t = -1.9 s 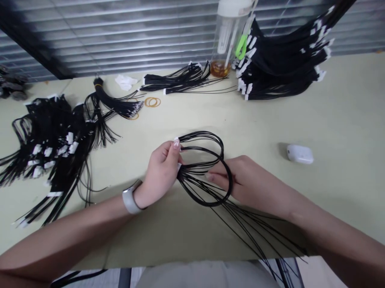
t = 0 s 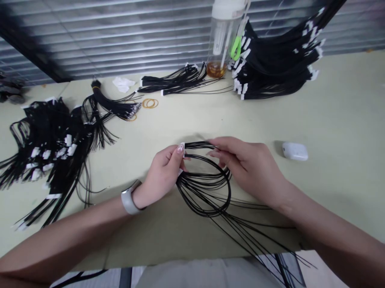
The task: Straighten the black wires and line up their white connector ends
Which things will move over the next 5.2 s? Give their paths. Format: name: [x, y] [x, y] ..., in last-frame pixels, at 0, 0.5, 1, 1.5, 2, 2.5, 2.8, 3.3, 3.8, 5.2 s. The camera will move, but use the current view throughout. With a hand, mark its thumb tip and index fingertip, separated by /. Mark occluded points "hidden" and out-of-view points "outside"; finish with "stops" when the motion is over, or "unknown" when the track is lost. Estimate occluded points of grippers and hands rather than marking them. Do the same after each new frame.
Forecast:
right hand: [217, 155]/[209, 143] [212, 158]/[206, 163] [212, 159]/[205, 162] [210, 160]/[205, 164] [215, 155]/[225, 155] [197, 180]/[201, 189] [198, 180]/[201, 187] [254, 122]/[244, 112] [210, 158]/[208, 162] [210, 163]/[216, 155]

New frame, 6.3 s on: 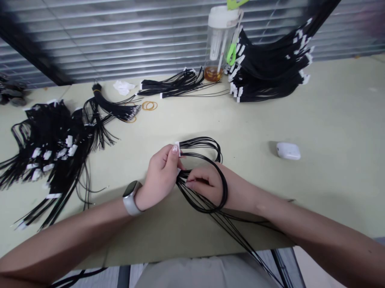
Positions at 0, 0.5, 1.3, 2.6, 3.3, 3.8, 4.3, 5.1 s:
looped black wire harness with white connectors: [201, 174] [202, 176] [201, 175] [200, 185] [200, 188] [201, 188] [200, 172] [200, 172]
left hand: [178, 147]/[180, 163] [179, 147]/[182, 164] [179, 145]/[183, 164] [185, 150]/[186, 171] [189, 154]/[186, 173] [190, 155]/[187, 173] [175, 143]/[180, 160] [177, 144]/[180, 161]
right hand: [191, 185]/[197, 193] [194, 181]/[204, 191] [253, 121]/[244, 108] [203, 159]/[202, 165] [202, 164]/[201, 168] [207, 165]/[201, 167] [203, 171]/[219, 182] [210, 169]/[214, 177]

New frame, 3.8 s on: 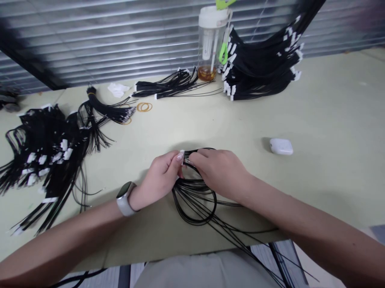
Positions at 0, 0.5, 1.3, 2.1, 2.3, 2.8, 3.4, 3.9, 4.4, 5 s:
looped black wire harness with white connectors: [196, 186] [194, 170] [194, 170] [195, 175] [196, 175] [195, 176] [196, 176] [195, 177] [196, 178] [197, 187]
left hand: [183, 154]/[181, 172] [169, 142]/[174, 159] [171, 143]/[175, 160] [175, 147]/[179, 164] [175, 147]/[178, 165] [175, 147]/[179, 164] [176, 148]/[179, 165] [177, 149]/[180, 165] [178, 149]/[180, 167] [185, 157]/[183, 174]
right hand: [201, 163]/[195, 165] [197, 169]/[212, 179] [204, 167]/[208, 175] [205, 149]/[197, 148] [203, 153]/[200, 155] [203, 156]/[202, 163] [203, 157]/[201, 163] [205, 154]/[204, 160] [201, 156]/[200, 162] [196, 160]/[197, 166]

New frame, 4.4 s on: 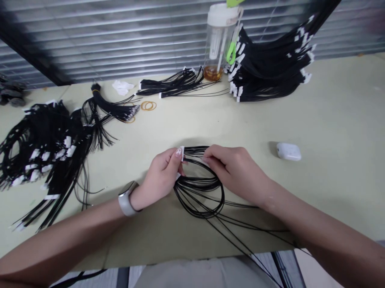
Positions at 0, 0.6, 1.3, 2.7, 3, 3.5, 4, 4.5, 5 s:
looped black wire harness with white connectors: [200, 182] [200, 191] [196, 167] [198, 174] [200, 180] [200, 183] [200, 188] stops
left hand: [182, 151]/[183, 170] [189, 160]/[186, 176] [169, 141]/[176, 156] [175, 146]/[180, 161] [178, 147]/[182, 163] [181, 150]/[183, 168] [183, 155]/[184, 175] [185, 156]/[185, 175] [186, 156]/[186, 175]
right hand: [206, 160]/[205, 165] [200, 163]/[201, 169] [203, 174]/[220, 186] [221, 162]/[221, 167] [287, 110]/[283, 87] [206, 162]/[203, 166] [203, 163]/[202, 168] stops

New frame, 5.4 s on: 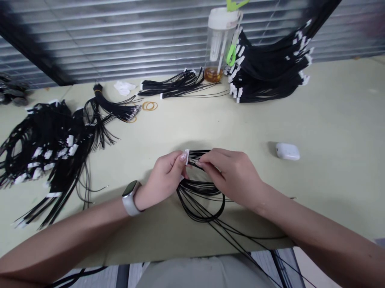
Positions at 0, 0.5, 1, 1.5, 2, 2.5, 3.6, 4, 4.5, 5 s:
looped black wire harness with white connectors: [202, 186] [201, 187] [201, 189] [197, 172] [199, 174] [201, 176] [202, 178] [200, 180] [202, 185] [202, 189]
left hand: [187, 154]/[187, 173] [187, 155]/[187, 173] [189, 156]/[187, 174] [175, 143]/[181, 158] [177, 144]/[182, 161] [178, 146]/[182, 162] [180, 148]/[183, 165] [182, 148]/[185, 164] [185, 154]/[186, 171] [186, 157]/[186, 174]
right hand: [204, 163]/[201, 167] [203, 162]/[200, 166] [202, 162]/[200, 167] [209, 161]/[225, 169] [191, 181]/[199, 191] [194, 185]/[200, 196] [257, 116]/[248, 117] [209, 158]/[206, 164] [203, 159]/[204, 168] [201, 163]/[199, 170]

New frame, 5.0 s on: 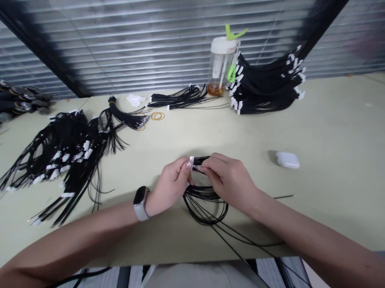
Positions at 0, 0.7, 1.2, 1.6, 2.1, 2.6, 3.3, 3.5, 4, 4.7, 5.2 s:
looped black wire harness with white connectors: [206, 191] [206, 191] [205, 186] [207, 189] [208, 191] [205, 176] [203, 168] [204, 174] [209, 187] [208, 191] [209, 194]
left hand: [192, 161]/[191, 177] [195, 161]/[193, 177] [195, 157]/[194, 175] [195, 160]/[194, 177] [194, 160]/[195, 177] [180, 150]/[187, 165] [177, 147]/[184, 162] [179, 148]/[186, 161] [187, 156]/[192, 169] [190, 159]/[193, 173] [189, 161]/[194, 173]
right hand: [206, 167]/[204, 174] [209, 166]/[205, 172] [208, 164]/[205, 169] [206, 164]/[204, 170] [204, 164]/[206, 169] [211, 175]/[231, 185] [231, 153]/[228, 148] [252, 135]/[248, 118] [218, 161]/[212, 162] [212, 169]/[208, 174] [213, 173]/[210, 179]

